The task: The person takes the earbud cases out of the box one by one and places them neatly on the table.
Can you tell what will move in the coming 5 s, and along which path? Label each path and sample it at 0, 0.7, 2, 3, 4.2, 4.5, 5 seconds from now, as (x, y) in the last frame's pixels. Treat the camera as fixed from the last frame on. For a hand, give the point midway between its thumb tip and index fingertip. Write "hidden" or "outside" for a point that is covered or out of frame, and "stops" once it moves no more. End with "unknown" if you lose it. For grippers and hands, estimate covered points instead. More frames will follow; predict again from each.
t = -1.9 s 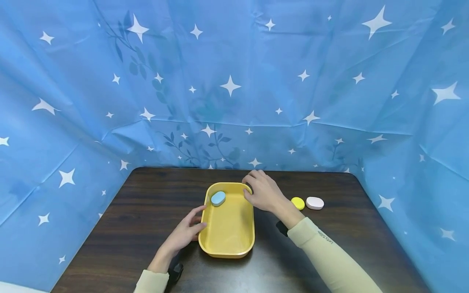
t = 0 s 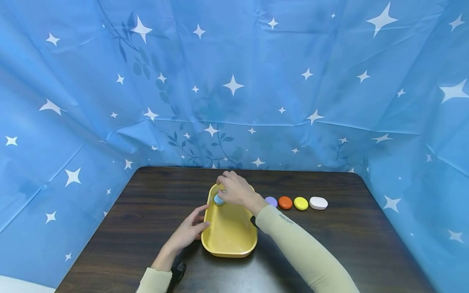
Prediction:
right hand: (222, 188) (219, 193) (218, 204) (221, 205) (220, 206) (219, 204) (218, 202)

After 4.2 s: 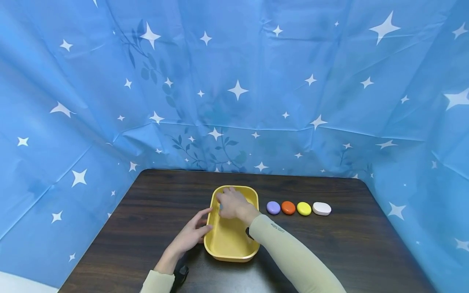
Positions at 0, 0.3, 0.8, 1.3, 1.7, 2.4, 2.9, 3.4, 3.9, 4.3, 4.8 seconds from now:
light blue earbud case: (222, 205) (222, 205) (222, 202) (224, 200) (227, 198) (233, 198) (240, 198) (249, 198) (259, 200) (266, 201) (276, 200)
right hand: (223, 209) (222, 207) (221, 205) (224, 201) (227, 200) (234, 200) (242, 200) (251, 200) (261, 202) (268, 203) (275, 201)

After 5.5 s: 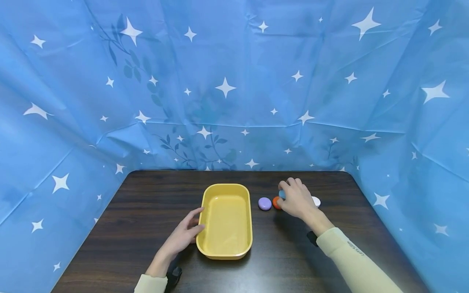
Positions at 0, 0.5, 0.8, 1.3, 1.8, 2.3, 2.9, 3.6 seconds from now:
light blue earbud case: (283, 195) (294, 194) (299, 192) (307, 193) (317, 193) (326, 195) (328, 201) (327, 202)
right hand: (284, 195) (295, 194) (300, 193) (309, 193) (318, 193) (328, 195) (331, 202) (329, 203)

